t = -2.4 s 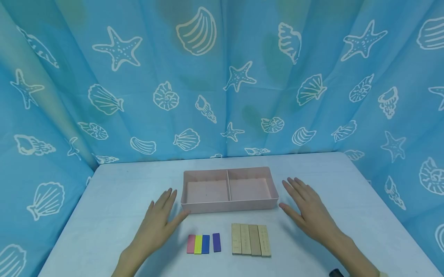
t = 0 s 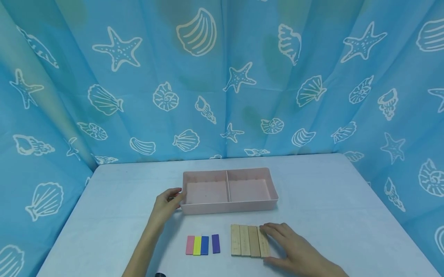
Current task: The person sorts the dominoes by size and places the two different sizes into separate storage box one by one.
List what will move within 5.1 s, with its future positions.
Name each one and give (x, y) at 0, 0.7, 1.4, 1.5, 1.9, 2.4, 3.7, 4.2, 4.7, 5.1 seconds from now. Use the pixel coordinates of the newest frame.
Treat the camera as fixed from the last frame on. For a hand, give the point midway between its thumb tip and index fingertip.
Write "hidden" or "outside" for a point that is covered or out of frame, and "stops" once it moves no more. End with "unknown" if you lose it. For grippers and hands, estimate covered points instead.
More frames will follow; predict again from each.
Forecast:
plain wooden domino: (264, 242) (264, 242) (264, 242) (264, 242) (264, 242) (265, 241) (270, 204) (261, 187) (251, 185) (245, 184)
right hand: (262, 238) (259, 238) (261, 241) (261, 241) (261, 241) (264, 241) (271, 207) (262, 190) (251, 187) (246, 184)

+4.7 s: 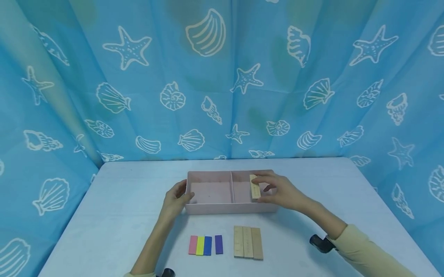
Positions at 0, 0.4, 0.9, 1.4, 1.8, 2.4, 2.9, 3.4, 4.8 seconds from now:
plain wooden domino: (255, 186) (249, 185) (244, 188) (239, 191) stops
right hand: (256, 188) (250, 186) (245, 190) (240, 191) (238, 192) (237, 191) (236, 191) (236, 190) (259, 203)

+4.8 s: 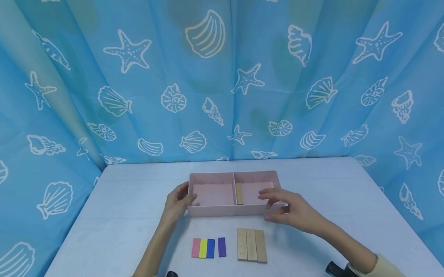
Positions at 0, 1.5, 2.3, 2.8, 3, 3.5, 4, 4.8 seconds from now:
darker wooden domino: (261, 245) (261, 245) (261, 246) (264, 237) (266, 232) (266, 214) (261, 195) (253, 189)
right hand: (262, 204) (261, 246) (261, 247) (263, 238) (265, 233) (265, 216) (260, 197) (254, 190)

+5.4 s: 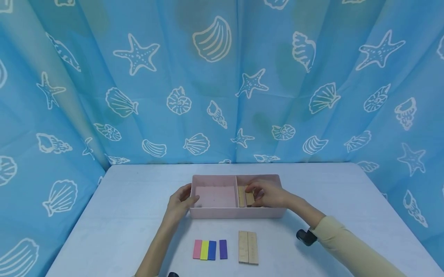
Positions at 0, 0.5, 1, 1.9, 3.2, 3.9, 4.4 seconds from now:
right hand: (251, 196) (250, 196) (250, 196) (250, 193) (253, 240) (253, 244) (252, 246)

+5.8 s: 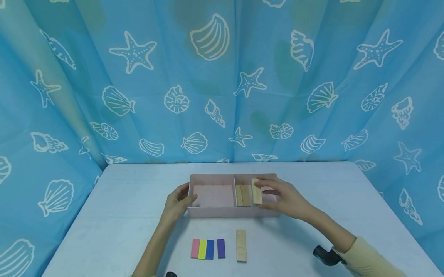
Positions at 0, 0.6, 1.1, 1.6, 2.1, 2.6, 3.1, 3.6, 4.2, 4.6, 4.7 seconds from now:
plain wooden domino: (257, 191) (246, 190) (241, 193) stops
right hand: (258, 192) (247, 193) (244, 194) (242, 195) (242, 195) (241, 196) (241, 196) (241, 194) (247, 190) (249, 205) (249, 209)

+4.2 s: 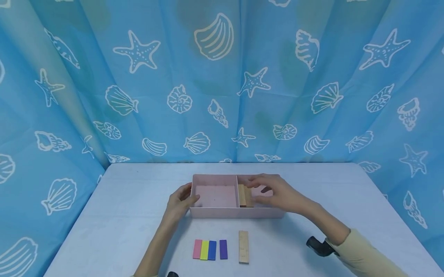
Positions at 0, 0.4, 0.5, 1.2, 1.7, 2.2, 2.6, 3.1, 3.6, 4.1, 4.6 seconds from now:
plain wooden domino: (243, 247) (243, 247) (243, 247) (243, 247) (243, 247) (243, 247) (243, 247) (244, 246) (249, 238) (256, 225) (260, 206)
right hand: (250, 191) (252, 206) (252, 211) (247, 236) (247, 239) (245, 243) (244, 249) (245, 249) (251, 242) (258, 230) (262, 211)

